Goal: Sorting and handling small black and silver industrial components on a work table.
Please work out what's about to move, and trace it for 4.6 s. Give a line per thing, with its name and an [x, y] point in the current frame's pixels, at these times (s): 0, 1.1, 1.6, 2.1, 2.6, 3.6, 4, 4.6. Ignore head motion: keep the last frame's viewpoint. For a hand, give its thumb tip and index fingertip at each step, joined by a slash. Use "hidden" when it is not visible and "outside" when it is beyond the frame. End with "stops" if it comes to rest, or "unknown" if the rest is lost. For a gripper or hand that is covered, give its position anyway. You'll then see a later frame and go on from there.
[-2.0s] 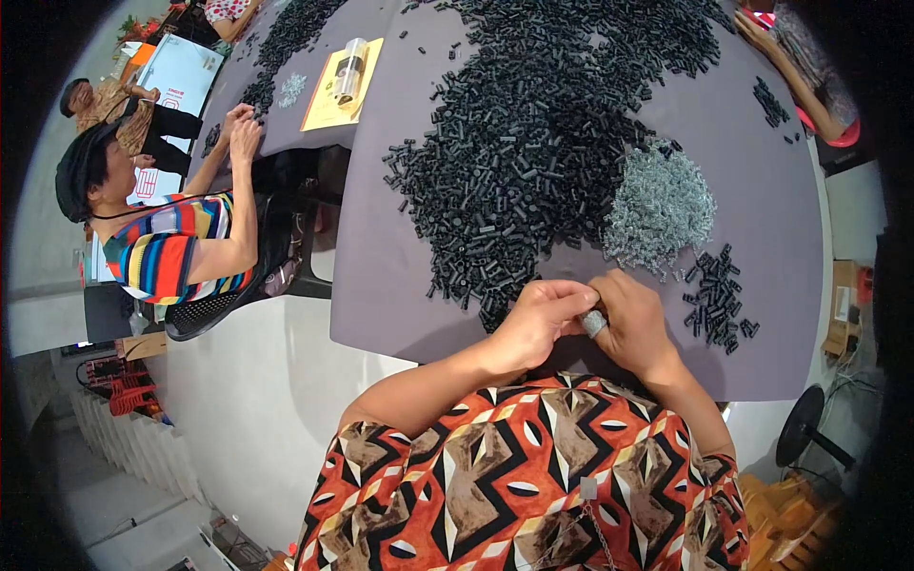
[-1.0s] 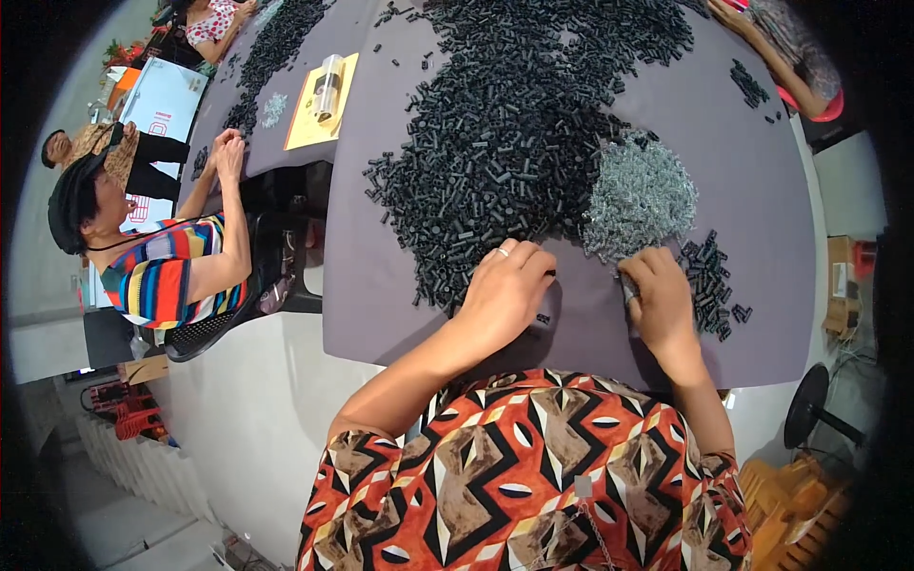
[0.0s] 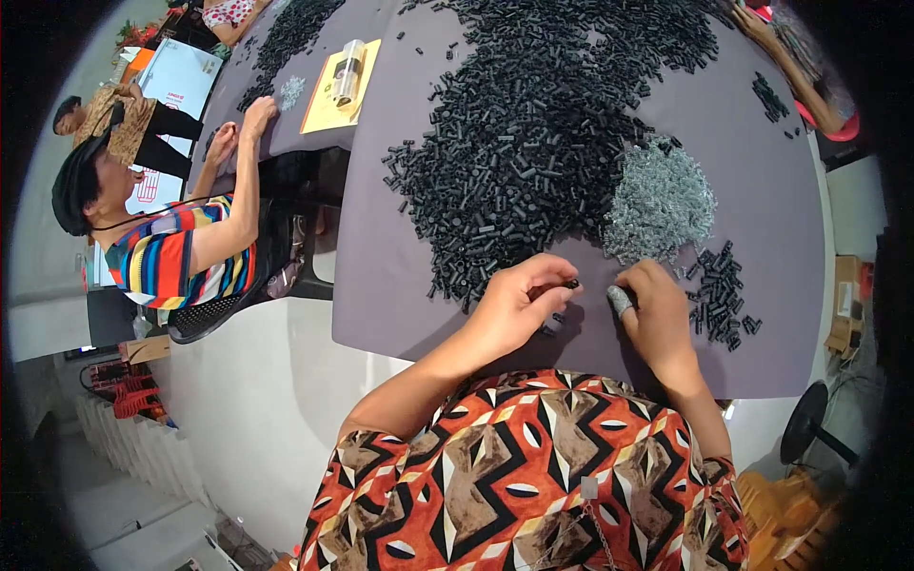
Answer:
small black plastic tube: [570, 284] [584, 309] [578, 318] [561, 291] [533, 267] [525, 263] [545, 279] [573, 288]
left hand: [562, 290]/[571, 277] [578, 314]/[585, 299] [574, 325]/[583, 322] [558, 298]/[566, 289] [525, 274]/[533, 264] [519, 271]/[527, 259] [541, 285]/[548, 273] [568, 298]/[574, 289]
right hand: [628, 304]/[625, 284] [599, 319]/[601, 304] [588, 320]/[591, 313] [594, 297]/[584, 278] [569, 266]/[561, 251] [575, 261]/[565, 246] [579, 283]/[574, 268] [587, 294]/[585, 282]

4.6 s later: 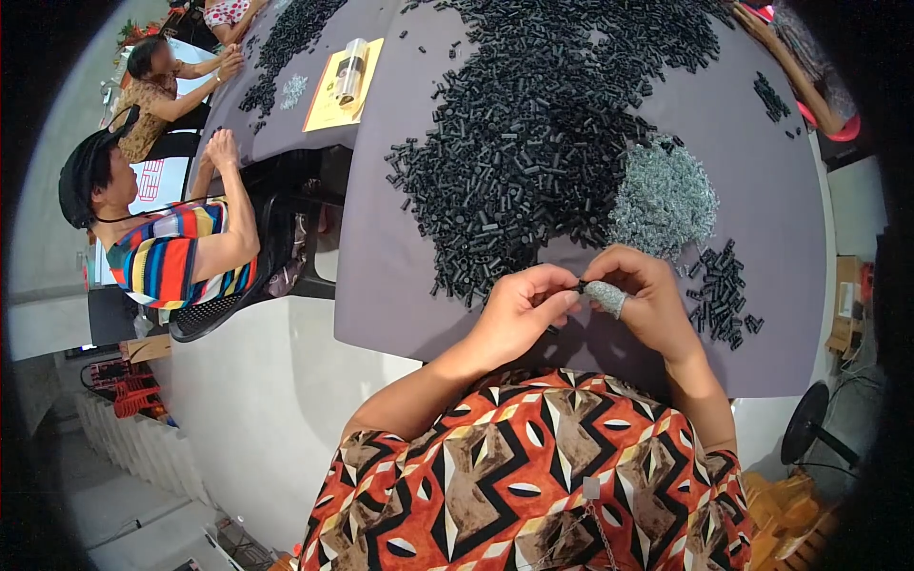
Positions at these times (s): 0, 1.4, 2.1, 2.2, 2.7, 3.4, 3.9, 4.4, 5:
small black plastic tube: [576, 287] [587, 283] [596, 288] [599, 288] [599, 293] hidden hidden hidden hidden
left hand: [570, 297]/[577, 288] [584, 291]/[587, 283] [588, 287]/[595, 288] [590, 288]/[597, 289] [590, 291]/[608, 298] [543, 256]/[551, 238] [545, 263]/[550, 254] [567, 289]/[575, 276] [568, 290]/[575, 272]
right hand: [590, 293]/[588, 281] [599, 293]/[603, 282] [583, 310]/[595, 273] [584, 308]/[594, 274] [588, 310]/[592, 285] [731, 297]/[739, 257] [686, 292]/[686, 266] [627, 288]/[622, 273] [622, 297]/[613, 270]

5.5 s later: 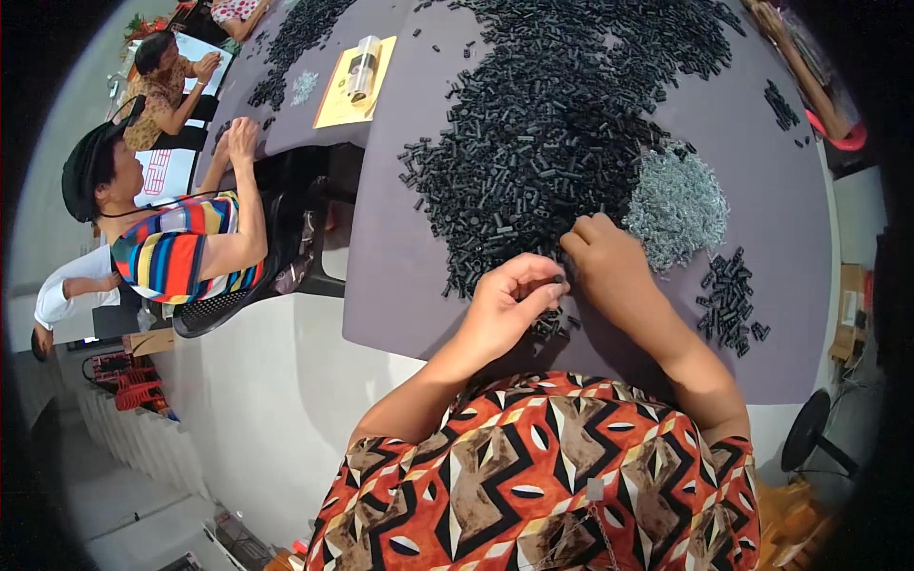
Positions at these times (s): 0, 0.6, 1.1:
small black plastic tube: [557, 280] [558, 271] [585, 285]
left hand: [555, 290]/[562, 273] [557, 283]/[561, 265] [574, 284]/[582, 274]
right hand: [576, 261]/[577, 253] [596, 281]/[592, 259] [596, 296]/[600, 268]

